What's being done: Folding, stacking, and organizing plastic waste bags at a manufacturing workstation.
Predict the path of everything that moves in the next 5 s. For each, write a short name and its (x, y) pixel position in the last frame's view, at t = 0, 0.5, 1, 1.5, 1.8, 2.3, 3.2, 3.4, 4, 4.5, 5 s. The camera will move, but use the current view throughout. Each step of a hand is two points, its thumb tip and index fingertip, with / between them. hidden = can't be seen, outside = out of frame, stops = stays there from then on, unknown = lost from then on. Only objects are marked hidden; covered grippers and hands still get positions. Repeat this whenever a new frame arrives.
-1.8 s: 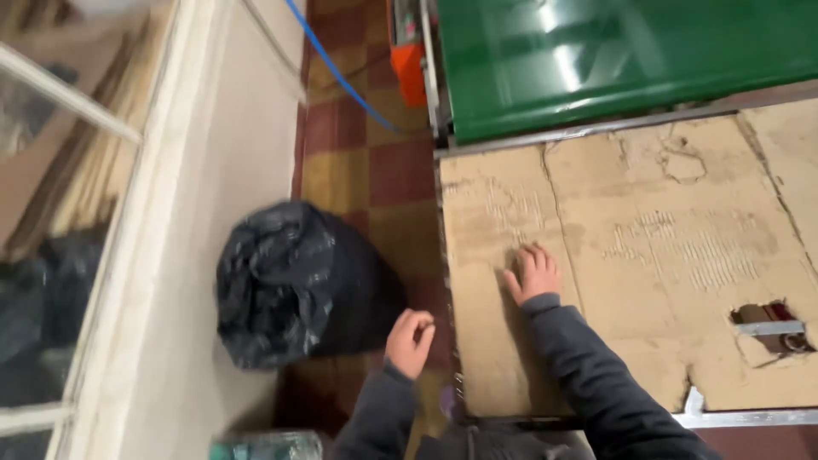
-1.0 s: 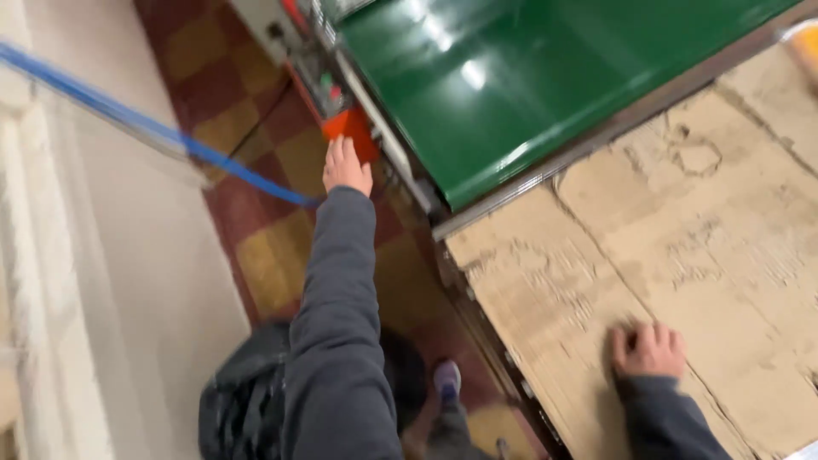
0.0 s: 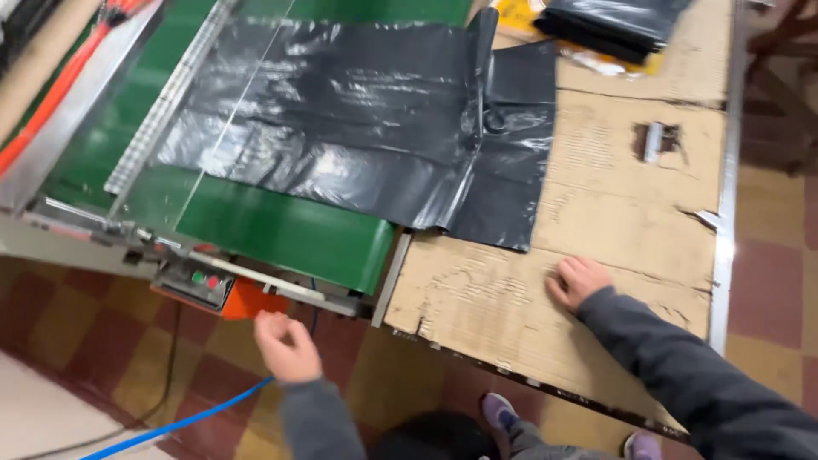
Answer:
large black plastic bag: (371, 128) (371, 128) (529, 99) (506, 88) (597, 55) (595, 121) outside (764, 79) (555, 132) (585, 166) (550, 154)
left hand: (291, 321)/(265, 311) (661, 348)/(642, 320) (631, 226)/(595, 203) (580, 187)/(579, 185) (705, 172)/(697, 162) (782, 293)/(766, 281) outside outside (647, 275)/(648, 298) (701, 309)/(698, 323) (648, 297)/(650, 315)
right hand: (548, 279)/(562, 280) (726, 361)/(729, 355) outside outside (766, 115)/(739, 135) (686, 33)/(676, 79) outside outside (655, 56)/(649, 37) (629, 85)/(620, 90) (520, 53)/(520, 43)

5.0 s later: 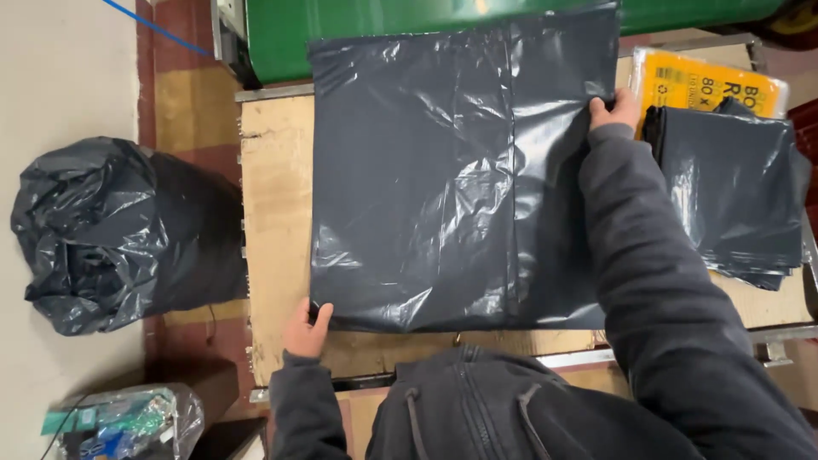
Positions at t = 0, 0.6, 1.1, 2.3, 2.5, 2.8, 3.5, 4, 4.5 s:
large black plastic bag: (454, 179) (466, 177) (500, 178) (513, 185) (514, 195) (496, 212) (496, 229) (489, 218) (516, 202)
left hand: (330, 306)/(318, 311) (469, 181)/(459, 149) (313, 92)/(373, 107) (386, 274)/(388, 258) (459, 239)/(456, 215) (430, 218)/(416, 181) (458, 253)/(456, 262) (423, 226)/(412, 231) (635, 161)/(623, 131)
right hand: (593, 99)/(609, 92) (553, 89)/(579, 78) (621, 110)/(631, 103) (599, 248)/(600, 232) (523, 225)/(532, 193) (526, 200)/(542, 166) (466, 302)/(459, 288) (513, 275)/(509, 273) outside

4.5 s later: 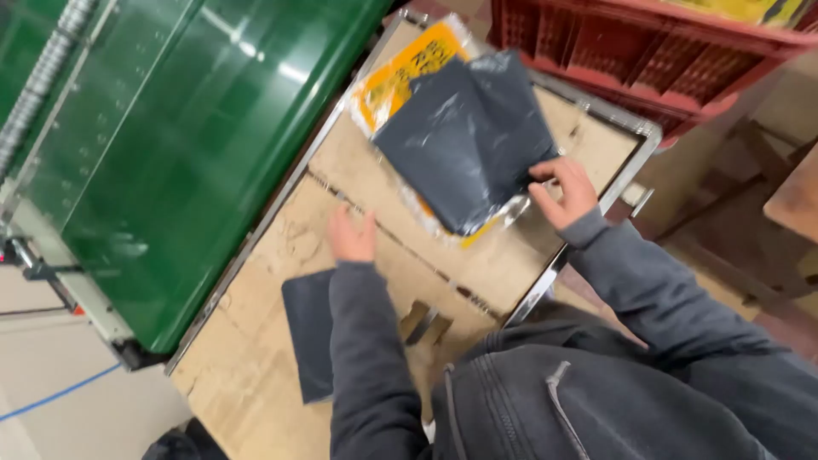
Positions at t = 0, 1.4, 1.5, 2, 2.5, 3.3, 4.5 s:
stack of folded black bags: (467, 141) (488, 197) (508, 188) (389, 340) (349, 365) (327, 356) (327, 356)
bundle of folded black bags: hidden hidden hidden hidden hidden (325, 387) (580, 288)
yellow printed packaging sleeve: hidden hidden hidden (484, 149) (484, 149) (484, 149) (452, 116)
left hand: (372, 214)/(347, 205) (463, 131)/(443, 113) (480, 125)/(467, 97) (295, 347)/(267, 329) (345, 436)/(310, 426) (383, 445)/(369, 434) (479, 186)/(475, 185)
right hand: (531, 188)/(532, 177) (550, 157)/(556, 119) (551, 159)/(559, 111) (421, 318)/(389, 281) (353, 356)/(344, 329) (392, 374)/(397, 371) (642, 312)/(631, 297)

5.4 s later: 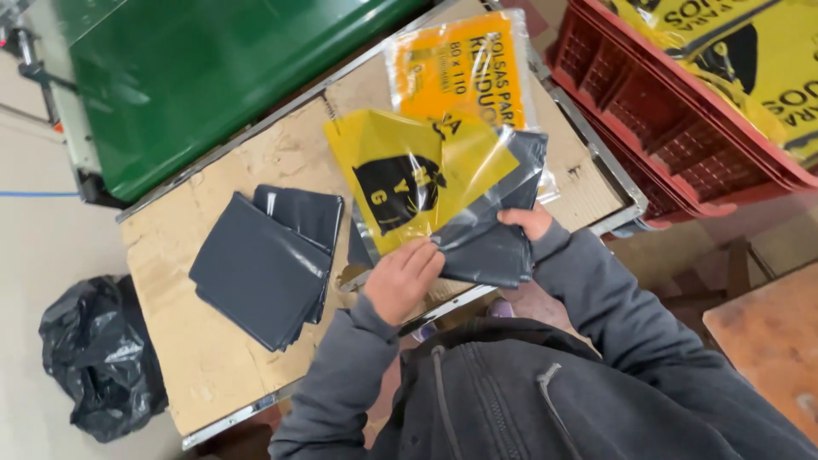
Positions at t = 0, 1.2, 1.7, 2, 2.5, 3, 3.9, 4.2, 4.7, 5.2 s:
bundle of folded black bags: (486, 224) (516, 258) (496, 225) (475, 206) (446, 221) (432, 229) (436, 267) (420, 264) (518, 222) hidden
yellow printed packaging sleeve: (419, 172) (386, 129) (378, 135) (370, 140) (366, 138) (359, 141) (417, 191) (421, 245) (515, 206) hidden
left hand: (429, 272)/(440, 252) (422, 189)/(420, 179) (391, 223)/(382, 210) (375, 231)/(365, 227) (353, 223)/(348, 217) (348, 218)/(346, 215) (377, 285)/(380, 262) (360, 316)/(369, 308) (378, 350)/(375, 343) (256, 342)/(250, 338)
right hand: (502, 216)/(490, 194) (570, 267)/(564, 262) (545, 241)/(539, 240) (509, 236)/(508, 224) (473, 259)/(461, 255) (467, 299)/(458, 305) (496, 241)/(499, 239) (497, 264)/(506, 258) (611, 247)/(611, 216) unknown

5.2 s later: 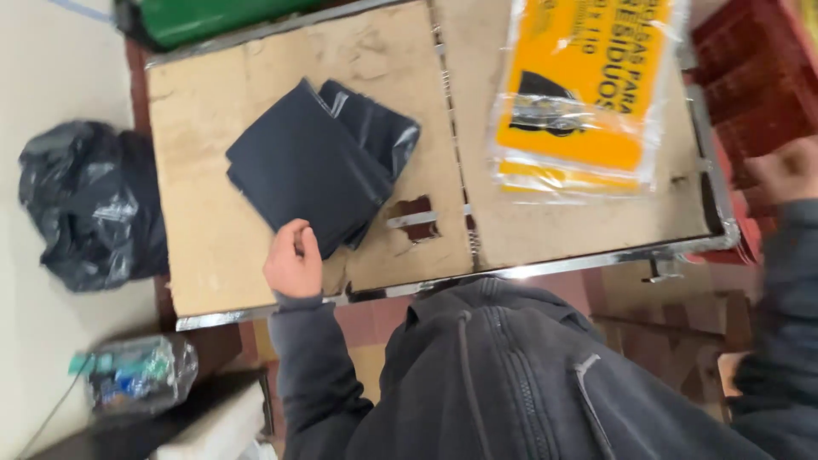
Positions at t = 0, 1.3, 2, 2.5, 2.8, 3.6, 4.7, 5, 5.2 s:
bundle of folded black bags: hidden (321, 154) (592, 295) (584, 276) (567, 255) (662, 115) (595, 263) (601, 215) (546, 205)
yellow printed packaging sleeve: (585, 77) (585, 77) (579, 55) (588, 49) (610, 67) (560, 81) (546, 86) (530, 66) (524, 57)
left hand: (312, 229)/(307, 222) (243, 121)/(241, 98) (539, 145)/(547, 139) (549, 119)/(548, 118) (566, 126)/(563, 125) (491, 184)/(504, 171) (528, 164)/(533, 152) (492, 170)/(492, 152) (477, 155)/(474, 148)

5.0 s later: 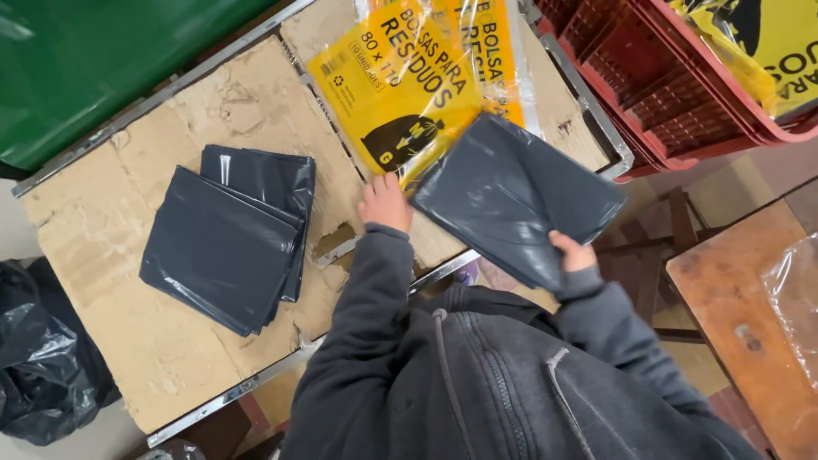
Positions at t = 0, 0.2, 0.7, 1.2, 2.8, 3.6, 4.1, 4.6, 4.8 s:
stack of folded black bags: (220, 250) (220, 250) (220, 250) (220, 250) (220, 250) (220, 250) (220, 250) (220, 250) (197, 259)
bundle of folded black bags: (515, 198) (461, 210) (450, 214) (438, 210) (442, 230) (427, 234) hidden hidden hidden
yellow printed packaging sleeve: (394, 89) (386, 82) (383, 85) (365, 79) (424, 164) (417, 225) hidden hidden hidden
left hand: (400, 195)/(393, 179) (381, 186)/(375, 180) (364, 174)/(359, 178) (356, 182)/(349, 177) (384, 271)/(378, 273) (397, 319)/(388, 323) (207, 313)/(205, 317) (248, 307)/(214, 310) (271, 295)/(215, 276)
right hand: (555, 233)/(552, 225) (512, 272)/(493, 267) (494, 162)/(503, 145) (465, 114)/(471, 115) (509, 231)/(510, 222) (486, 222)/(477, 203) (619, 46)/(620, 40) (259, 257)/(259, 215) (253, 248)/(262, 234)

